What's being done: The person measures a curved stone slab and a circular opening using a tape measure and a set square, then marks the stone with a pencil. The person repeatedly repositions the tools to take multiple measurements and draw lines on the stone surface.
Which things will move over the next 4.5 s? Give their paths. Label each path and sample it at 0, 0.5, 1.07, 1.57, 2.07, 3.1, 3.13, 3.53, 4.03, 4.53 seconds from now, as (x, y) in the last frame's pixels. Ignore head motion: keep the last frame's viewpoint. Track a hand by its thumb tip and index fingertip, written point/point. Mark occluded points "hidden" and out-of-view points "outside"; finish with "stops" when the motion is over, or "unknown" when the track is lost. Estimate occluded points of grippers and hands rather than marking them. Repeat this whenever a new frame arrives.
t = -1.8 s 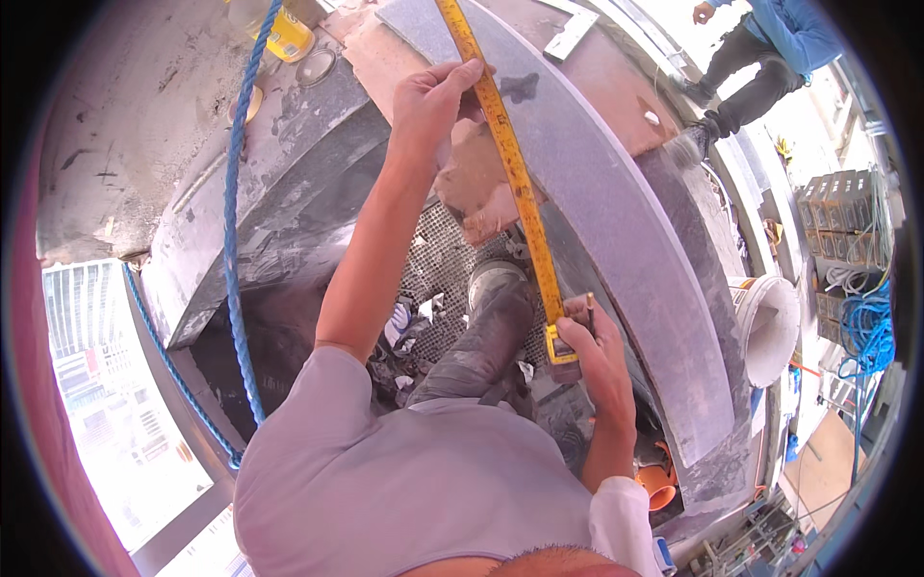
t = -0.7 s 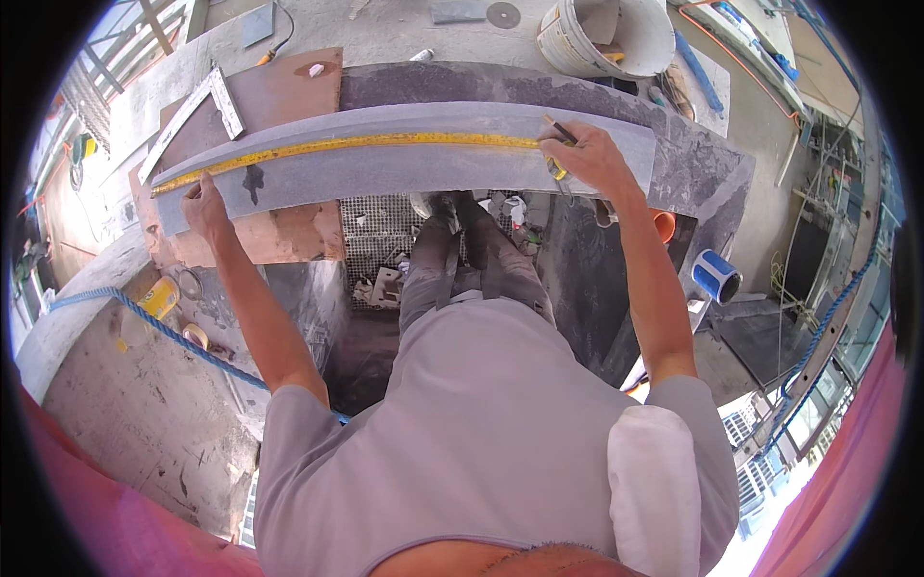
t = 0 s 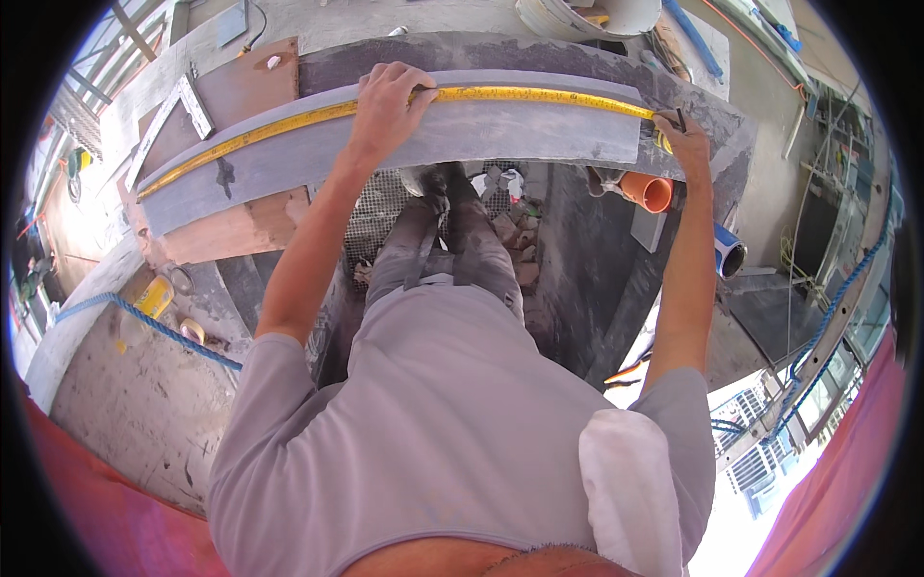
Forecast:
dark pencil: (680, 120) (657, 120) (582, 100) (585, 130) (579, 120) (605, 128) (604, 128) (571, 111) stops
left hand: (431, 93)/(430, 84) (488, 91)/(484, 84) (488, 88)/(482, 81) (489, 84)/(483, 79) (487, 84)/(484, 79) (489, 90)/(485, 84) (489, 90)/(485, 84) (489, 95)/(478, 72) (491, 87)/(480, 79) (492, 86)/(481, 78)
right hand: (659, 119)/(660, 114) (634, 118)/(650, 105) (575, 123)/(577, 101) (566, 130)/(561, 116) (555, 103)/(545, 97) (584, 128)/(576, 124) (583, 128)/(575, 127) (537, 107)/(541, 98) stops

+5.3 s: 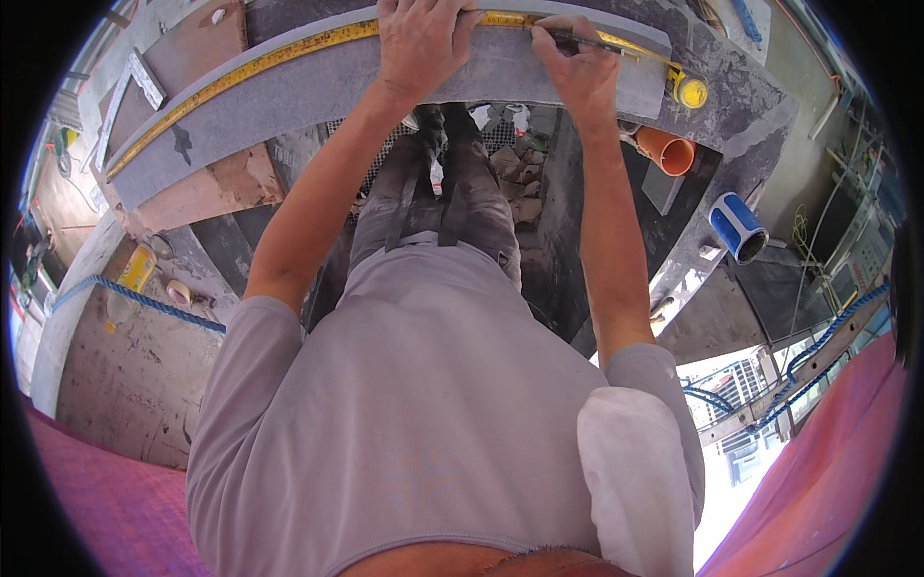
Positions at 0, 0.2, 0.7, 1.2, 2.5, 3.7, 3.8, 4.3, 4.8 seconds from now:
yellow tape measure: (690, 91) (691, 92) (691, 92) (675, 72) (685, 124) (682, 138) stops
dark pencil: (583, 40) (584, 40) (587, 48) (679, 98) (683, 128) (577, 121) (576, 121) (576, 119) (638, 135)
left hand: (480, 14)/(465, 4) (479, 14)/(465, 5) (479, 14)/(464, 5) (484, 16)/(474, 13) (484, 65)/(478, 62) (492, 70)/(484, 67) stops
right hand: (535, 35)/(540, 27) (537, 34)/(543, 27) (538, 38)/(542, 31) (670, 55)/(682, 41) (673, 104)/(677, 96) (537, 97)/(541, 86) (536, 96)/(541, 86) (534, 99)/(539, 88) (607, 89)/(604, 77)

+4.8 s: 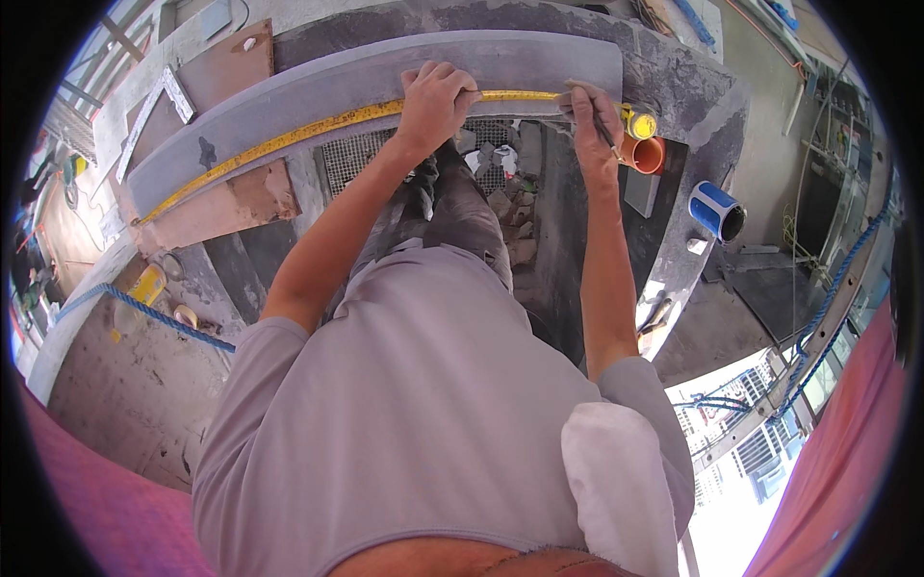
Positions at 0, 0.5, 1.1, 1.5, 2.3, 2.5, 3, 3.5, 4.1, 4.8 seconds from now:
yellow tape measure: (641, 125) (641, 118) (466, 202) (528, 144) (673, 97) (680, 97) (692, 112) stops
dark pencil: (603, 130) (649, 136) (490, 202) (547, 138) hidden hidden hidden hidden hidden hidden
L-shaped metal set square: (167, 78) (167, 78) (167, 78) (167, 78) (146, 91) (137, 84) (476, 1) (482, 55) (483, 63) (486, 66)
left hand: (477, 93)/(470, 91) (476, 96)/(464, 90) (377, 241)/(358, 232) (322, 174)/(309, 154) (166, 99)/(163, 108) (148, 121)/(134, 107) outside (444, 42)/(440, 12) (480, 47)/(464, 10) (479, 57)/(464, 13)
right hand: (570, 95)/(568, 87) (626, 112)/(634, 98) (458, 202)/(457, 193) (521, 133)/(522, 113) (675, 78)/(696, 81) (685, 72)/(706, 70) (558, 133)/(537, 114) (488, 149)/(483, 147) (494, 147)/(491, 143) (497, 147)/(492, 142)

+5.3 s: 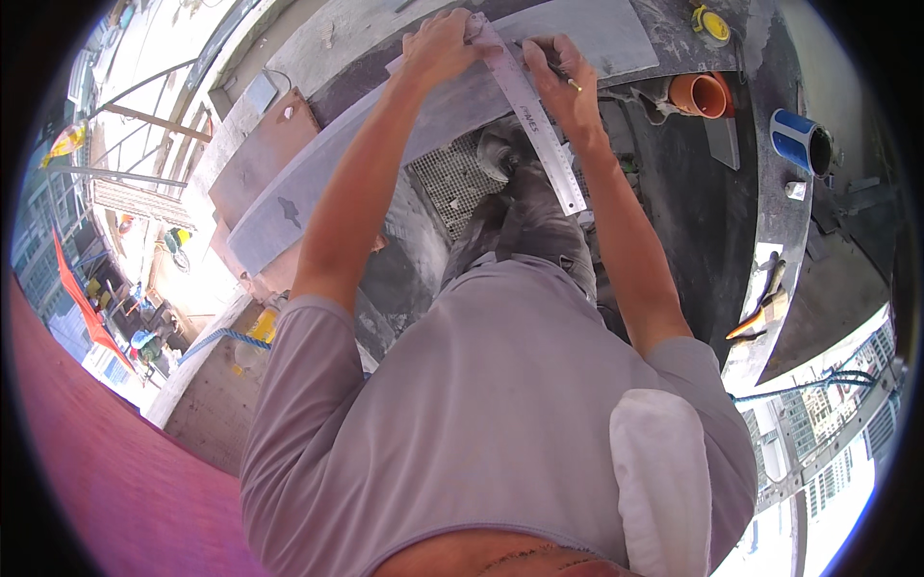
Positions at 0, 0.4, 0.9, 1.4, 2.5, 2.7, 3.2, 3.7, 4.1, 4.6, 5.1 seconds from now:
yellow tape measure: (712, 25) (712, 25) (712, 25) (711, 21) (604, 124) (422, 145) (372, 301) (468, 319) (516, 262) (516, 289) (480, 377)
dark pencil: (563, 75) (549, 60) (617, 190) hidden (657, 148) (503, 118) (411, 171) (451, 237) hidden hidden hidden
L-shaped metal set square: (502, 65) (500, 61) (500, 58) (461, 46) (638, 4) (638, 4) (638, 4) (638, 4) hidden hidden hidden
left hand: (496, 53)/(469, 27) (495, 48)/(466, 25) (501, 52)/(472, 19) (421, 28)/(409, 22) (602, 24)/(600, 26) (436, 103)/(455, 92) (384, 365)/(388, 369) (437, 365)/(430, 371) (500, 502)/(493, 507) (525, 440)/(530, 436) (506, 392)/(505, 390)
right hand: (531, 51)/(534, 49) (514, 41)/(517, 38) (587, 182)/(589, 187) (688, 18)/(713, 7) (601, 122)/(622, 85) (456, 138)/(442, 85) (417, 202)/(418, 199) (458, 261)/(464, 260) (490, 255)/(498, 256) (505, 286)/(510, 281) (486, 367)/(486, 361)

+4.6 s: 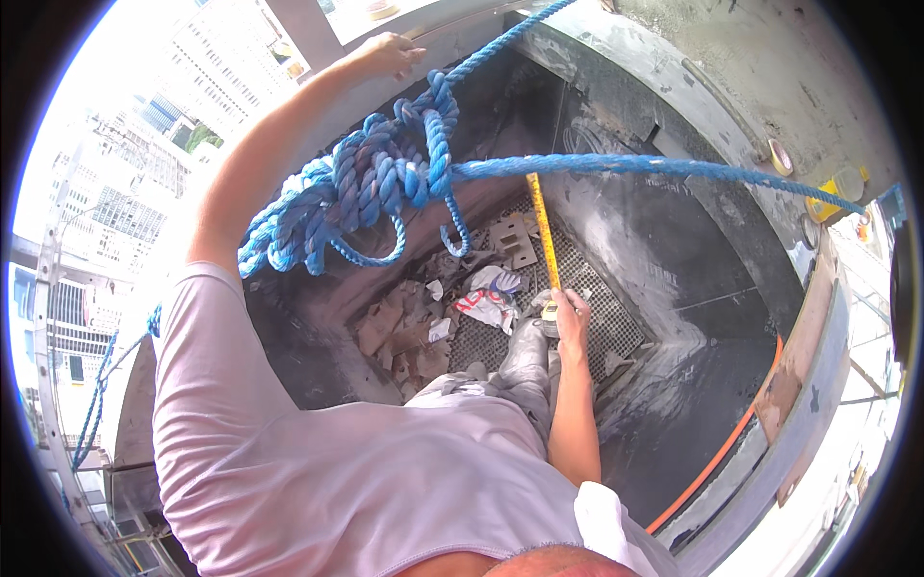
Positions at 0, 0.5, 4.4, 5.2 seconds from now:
yellow tape measure: (553, 313) (552, 157) (609, 282) (600, 285)
left hand: (426, 55)/(416, 63) (493, 123)/(491, 122) (582, 103)/(574, 107) (487, 241)/(489, 240)
right hand: (555, 291)/(549, 297) (539, 152)/(538, 158) (604, 270)/(600, 273) (592, 273)/(588, 278)

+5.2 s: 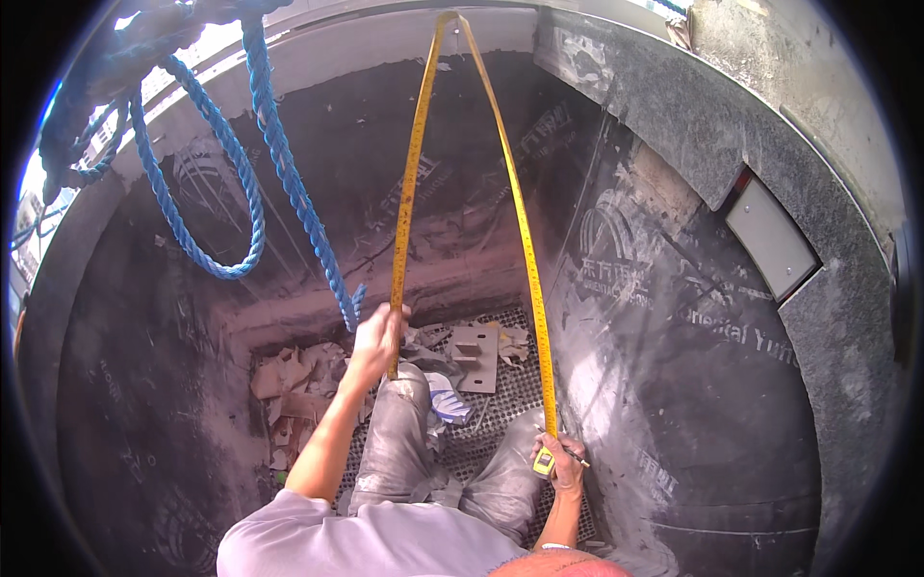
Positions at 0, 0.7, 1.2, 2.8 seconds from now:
yellow tape measure: (544, 462) (551, 347) (540, 286) (532, 295)
dark pencil: (575, 456) (592, 346) (583, 281) (570, 292)
left hand: (397, 321)/(404, 321) (444, 152)/(440, 143) (453, 20)/(437, 8) (456, 27)/(447, 14)
right hand: (546, 436)/(537, 439) (561, 309)/(549, 312) (548, 242)/(539, 245) (541, 254)/(529, 257)

